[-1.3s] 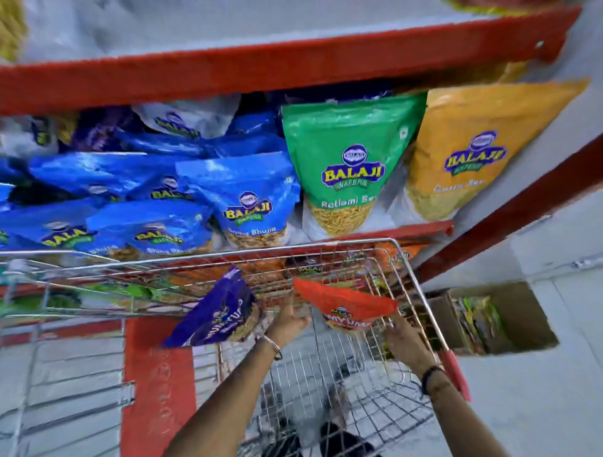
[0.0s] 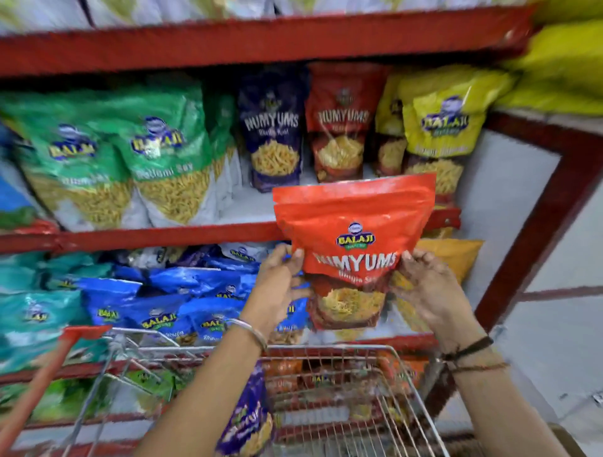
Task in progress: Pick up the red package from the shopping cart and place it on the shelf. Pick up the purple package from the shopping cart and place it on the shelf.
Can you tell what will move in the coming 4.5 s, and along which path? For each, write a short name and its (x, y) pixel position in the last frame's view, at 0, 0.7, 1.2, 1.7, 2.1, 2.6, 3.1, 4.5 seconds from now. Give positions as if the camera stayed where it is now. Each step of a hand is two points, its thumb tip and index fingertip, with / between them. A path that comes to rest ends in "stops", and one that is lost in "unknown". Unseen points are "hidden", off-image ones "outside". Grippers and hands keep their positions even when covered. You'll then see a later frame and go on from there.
red Numyums snack package: (353, 253) (359, 145) (353, 139) (363, 146) stops
purple Numyums snack package: (248, 417) (248, 417) (248, 417) (248, 417) (248, 417) (248, 417) (241, 422) (255, 248)
left hand: (305, 253)/(304, 259) (324, 143)/(320, 150) (324, 149)/(328, 154) (318, 160)/(332, 172) (323, 180)/(331, 180) (207, 382)/(204, 380) (227, 454)/(224, 449) (225, 261)/(229, 273)
right hand: (399, 251)/(409, 256) (396, 140)/(401, 139) (401, 148)/(383, 160) (422, 154)/(388, 176) (405, 175)/(387, 190) (288, 361)/(288, 372) (261, 406)/(257, 393) (305, 249)/(312, 253)

